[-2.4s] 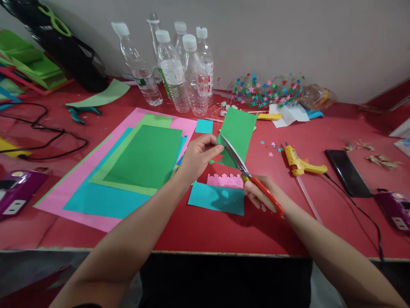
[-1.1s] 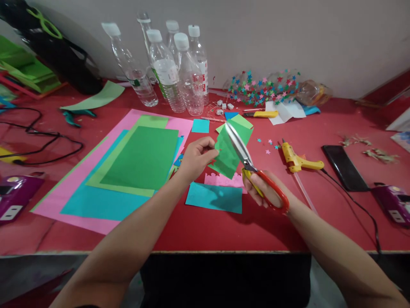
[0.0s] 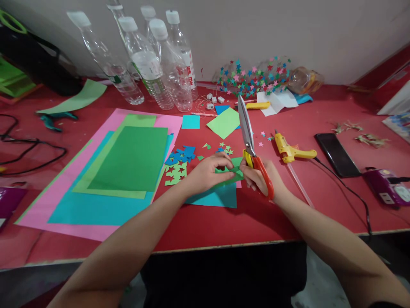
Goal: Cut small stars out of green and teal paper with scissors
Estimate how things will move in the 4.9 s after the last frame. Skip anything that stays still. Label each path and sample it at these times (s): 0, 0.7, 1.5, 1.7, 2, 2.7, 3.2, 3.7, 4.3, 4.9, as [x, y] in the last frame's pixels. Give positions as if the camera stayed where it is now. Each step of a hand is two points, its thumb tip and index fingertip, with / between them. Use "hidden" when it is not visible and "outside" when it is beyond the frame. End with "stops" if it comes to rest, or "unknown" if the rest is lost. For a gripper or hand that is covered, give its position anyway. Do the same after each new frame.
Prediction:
red and yellow handled scissors: [252, 154] [237, 167] [236, 169] stops
left hand: [236, 174]/[231, 175] [197, 136]/[195, 138] [204, 140]/[202, 141] stops
right hand: [239, 167]/[244, 172] [229, 183]/[240, 183] [229, 180]/[245, 185] [229, 180]/[245, 185] [228, 179]/[244, 185] [228, 178]/[241, 187] [227, 179]/[244, 186] [231, 178]/[240, 188] [233, 180]/[241, 188] [226, 181]/[241, 188]

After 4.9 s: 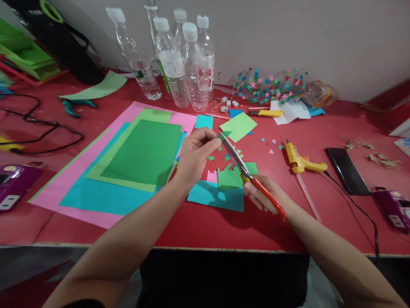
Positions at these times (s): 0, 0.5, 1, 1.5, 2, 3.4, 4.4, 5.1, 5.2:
red and yellow handled scissors: [248, 175] [248, 175] [257, 162] [256, 166] [263, 155] [259, 159] [273, 155] [254, 169] [254, 169]
green paper with star-cut edge: [234, 176] [234, 176] [234, 176] [234, 176] [239, 176] [241, 179] [233, 140] [217, 128] [218, 128]
left hand: [221, 141]/[218, 144] [220, 140]/[218, 143] [225, 154]/[222, 158] [224, 159]/[221, 157] [235, 175]/[233, 162] [237, 160]/[236, 148] [238, 158]/[234, 163] [228, 143]/[221, 142] [228, 144]/[223, 141]
right hand: [239, 184]/[251, 193] [238, 185]/[251, 192] [248, 167]/[254, 180] [244, 172]/[256, 181] [251, 164]/[261, 169] [249, 169]/[256, 164] [256, 163]/[266, 168] [246, 182]/[258, 185] [247, 182]/[258, 186]

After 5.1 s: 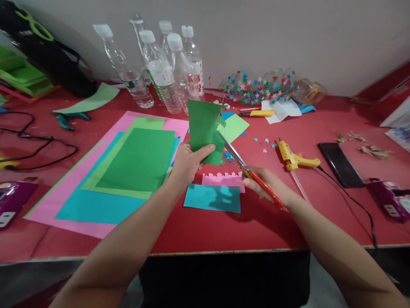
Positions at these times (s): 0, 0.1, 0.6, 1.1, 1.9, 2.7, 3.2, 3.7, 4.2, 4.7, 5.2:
red and yellow handled scissors: [246, 169] [247, 169] [245, 169] [244, 171] [243, 172] [243, 170] [242, 171] [243, 170] [243, 170] [251, 163] [241, 171]
green paper with star-cut edge: [206, 132] [207, 132] [204, 131] [204, 131] [203, 131] [202, 131] [202, 132] [202, 135] [204, 135] [220, 111] [206, 123]
left hand: [218, 146]/[212, 145] [218, 147]/[213, 144] [217, 144]/[214, 140] [214, 144]/[212, 138] [213, 144]/[210, 138] [214, 142]/[213, 138] [219, 143]/[222, 140] [220, 145]/[224, 138] [220, 145]/[222, 143] [209, 138]/[204, 140] [210, 139]/[207, 142]
right hand: [239, 183]/[252, 185] [239, 183]/[251, 186] [238, 180]/[252, 187] [237, 183]/[252, 186] [237, 182]/[251, 187] [237, 180]/[249, 186] [240, 179]/[244, 192] [236, 179]/[245, 191] [237, 178]/[249, 189] [242, 169]/[253, 182] [234, 182]/[249, 188]

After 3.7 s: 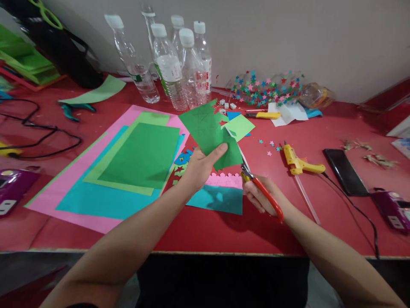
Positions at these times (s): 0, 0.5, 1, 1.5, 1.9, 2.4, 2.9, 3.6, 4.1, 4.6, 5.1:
red and yellow handled scissors: [248, 172] [249, 172] [256, 165] [246, 173] stops
green paper with star-cut edge: [211, 134] [213, 134] [230, 111] [217, 122] [218, 125] [220, 127] [219, 124] [221, 127] [221, 128] [224, 130] [226, 130]
left hand: [227, 145]/[230, 138] [227, 146]/[229, 144] [216, 138]/[210, 140] [217, 138]/[214, 141] [217, 140]/[213, 144] [217, 141]/[211, 145] stops
right hand: [241, 181]/[249, 194] [242, 180]/[253, 192] [247, 171]/[257, 185] [238, 183]/[253, 190] [239, 186]/[251, 191] [239, 186]/[253, 192] [240, 186]/[254, 192] [240, 185]/[253, 191] [238, 185]/[254, 190] [239, 185]/[253, 191] [240, 183]/[251, 192]

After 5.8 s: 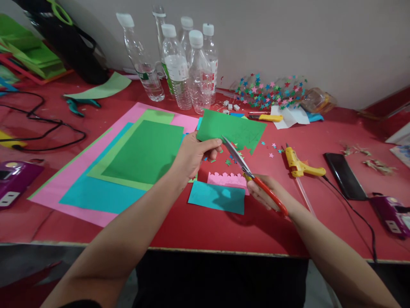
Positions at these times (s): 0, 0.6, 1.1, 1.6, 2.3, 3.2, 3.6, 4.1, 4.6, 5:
green paper with star-cut edge: [231, 130] [227, 122] [225, 122] [227, 123] [232, 127] [229, 130] stops
left hand: [223, 141]/[218, 147] [225, 142]/[223, 145] [227, 142]/[226, 149] [229, 144]/[228, 150] [219, 136]/[213, 141] [220, 138]/[217, 142] stops
right hand: [243, 183]/[255, 192] [247, 180]/[253, 193] [243, 180]/[247, 195] [242, 181]/[245, 195] [244, 181]/[252, 194] [242, 184]/[251, 193] [243, 185]/[252, 193] [244, 186]/[254, 193] stops

